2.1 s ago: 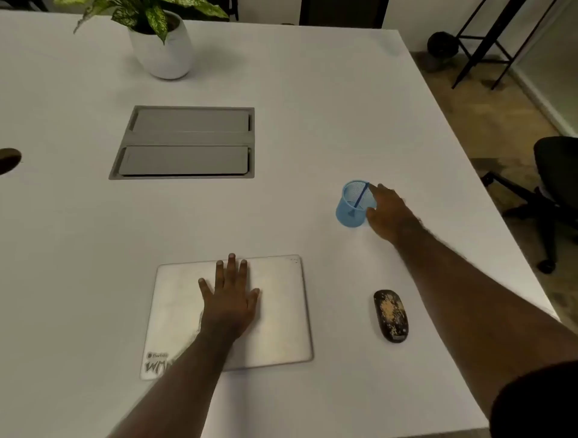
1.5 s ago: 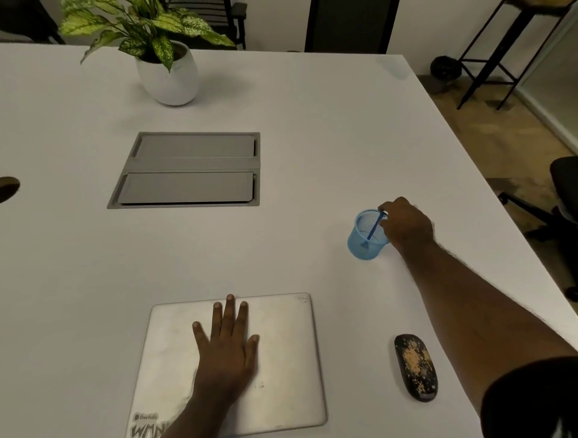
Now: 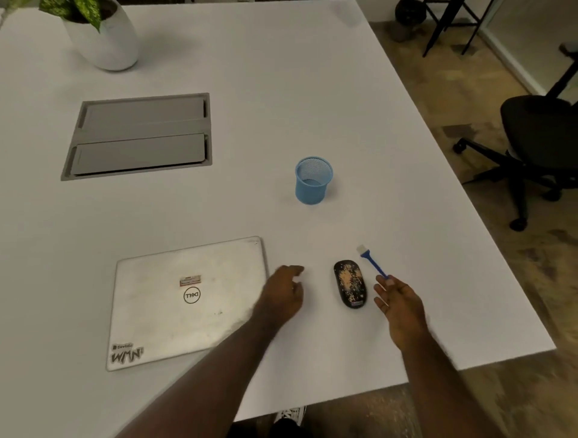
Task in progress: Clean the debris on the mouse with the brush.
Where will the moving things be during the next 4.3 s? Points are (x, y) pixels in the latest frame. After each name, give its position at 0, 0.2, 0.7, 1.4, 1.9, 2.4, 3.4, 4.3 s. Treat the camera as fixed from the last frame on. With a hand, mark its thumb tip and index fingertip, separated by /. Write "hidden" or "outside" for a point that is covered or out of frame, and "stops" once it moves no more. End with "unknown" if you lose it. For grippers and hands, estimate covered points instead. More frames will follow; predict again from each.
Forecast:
small blue brush: (375, 264) (368, 265) (369, 276) (472, 385) outside outside outside outside
black computer mouse: (350, 284) (350, 284) (354, 288) (395, 354) outside outside outside outside
left hand: (297, 284)/(300, 270) (329, 291)/(329, 285) (344, 291)/(347, 288) (380, 360)/(390, 353) outside outside outside outside
right hand: (386, 283)/(383, 278) (378, 280)/(374, 278) (382, 289)/(378, 284) (510, 413)/(498, 401) outside outside outside outside

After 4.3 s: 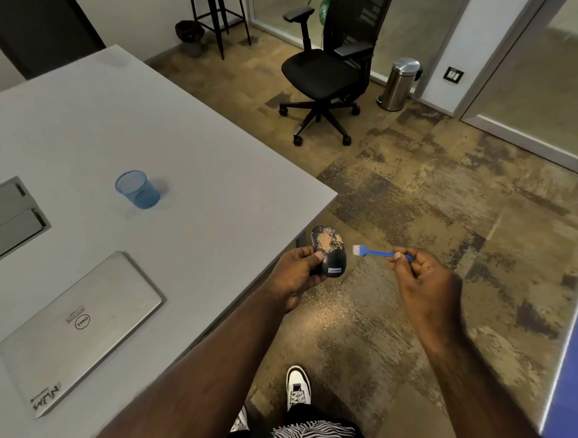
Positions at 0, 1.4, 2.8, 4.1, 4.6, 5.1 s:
small blue brush: (381, 254) (387, 244) (383, 252) (403, 233) (383, 264) (404, 251)
black computer mouse: (329, 251) (337, 256) (338, 258) (347, 257) stops
left hand: (323, 255)/(332, 254) (326, 261)/(337, 257) (330, 262)/(339, 258) (334, 256)/(350, 254) (329, 246)/(356, 255) (333, 246)/(357, 257)
right hand: (399, 255)/(394, 248) (406, 243)/(400, 236) (405, 252)/(400, 243) (434, 238)/(428, 231) (409, 263)/(404, 257) (429, 254)/(426, 243)

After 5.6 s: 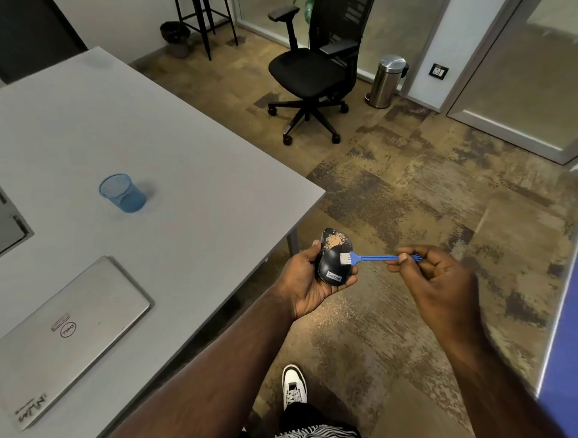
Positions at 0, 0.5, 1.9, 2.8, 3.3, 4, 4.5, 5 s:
small blue brush: (378, 258) (394, 252) (369, 234) (384, 237) (371, 235) (372, 233) (375, 244) (376, 248)
right hand: (407, 255)/(400, 248) (419, 251)/(416, 247) (390, 234)/(385, 225) (404, 236)/(399, 230) (397, 234)/(385, 225) (398, 226)/(386, 222) (401, 232)/(390, 228) (403, 244)/(392, 235)

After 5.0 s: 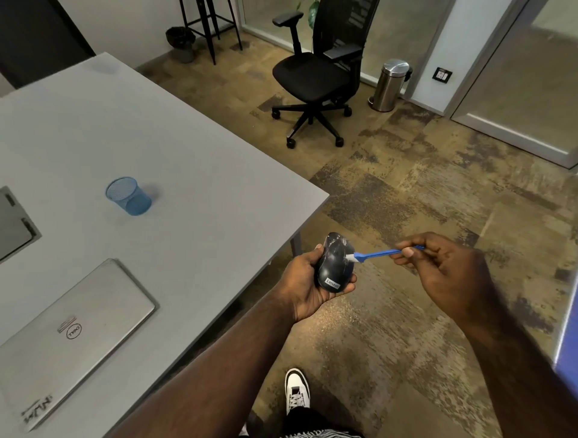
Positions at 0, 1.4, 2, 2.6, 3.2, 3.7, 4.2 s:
small blue brush: (381, 253) (390, 246) (378, 233) (370, 238) (380, 223) (376, 237) (350, 280)
left hand: (322, 249)/(347, 259) (318, 248)/(346, 257) (325, 249)/(345, 254) (325, 250)/(345, 253) (328, 252)/(346, 255) (326, 247)/(345, 251) (323, 244)/(340, 249)
right hand: (409, 249)/(398, 240) (415, 243)/(407, 239) (401, 231)/(392, 225) (396, 231)/(387, 228) (401, 222)/(391, 215) (405, 240)/(394, 229) (385, 277)/(369, 268)

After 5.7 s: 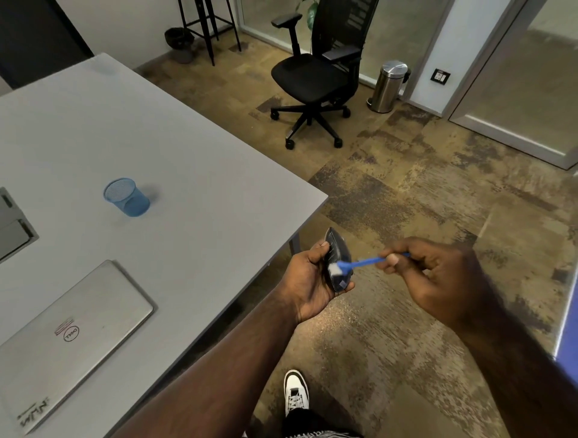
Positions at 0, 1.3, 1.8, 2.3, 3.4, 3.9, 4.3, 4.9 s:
small blue brush: (365, 263) (373, 257) (380, 243) (370, 271) (391, 233) (378, 240) (369, 238) (376, 242)
left hand: (329, 246)/(346, 249) (328, 237)/(347, 245) (320, 242)/(352, 251) (316, 244)/(350, 251) (321, 248)/(350, 258) (318, 242)/(349, 254) (320, 243)/(343, 250) (326, 245)/(348, 249)
right hand: (393, 253)/(383, 246) (404, 250)/(391, 242) (410, 243)/(397, 235) (399, 256)/(388, 254) (421, 225)/(408, 221) (409, 231)/(395, 223) (403, 229)/(388, 221) (406, 231)/(391, 225)

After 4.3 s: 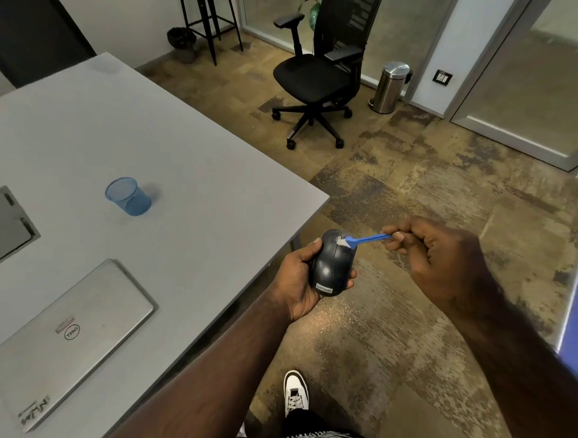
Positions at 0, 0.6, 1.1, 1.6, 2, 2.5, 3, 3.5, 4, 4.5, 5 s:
small blue brush: (370, 238) (377, 242) (381, 241) (385, 241) (386, 234) (371, 243) (380, 234) (383, 244) (389, 231) (384, 228) (384, 232)
left hand: (321, 243)/(344, 250) (327, 245)/(350, 250) (326, 243)/(348, 247) (326, 241)/(349, 246) (322, 239)/(349, 245) (320, 238)/(343, 241) (317, 240)/(341, 241) (315, 240)/(341, 242) (329, 244)/(348, 245) stops
right hand: (405, 230)/(390, 221) (407, 232)/(392, 226) (411, 230)/(396, 224) (415, 229)/(400, 223) (416, 227)/(403, 220) (401, 236)/(388, 229) (409, 231)/(395, 224) (411, 235)/(398, 229) (417, 223)/(402, 215) (411, 218)/(397, 211) (411, 219)/(397, 214)

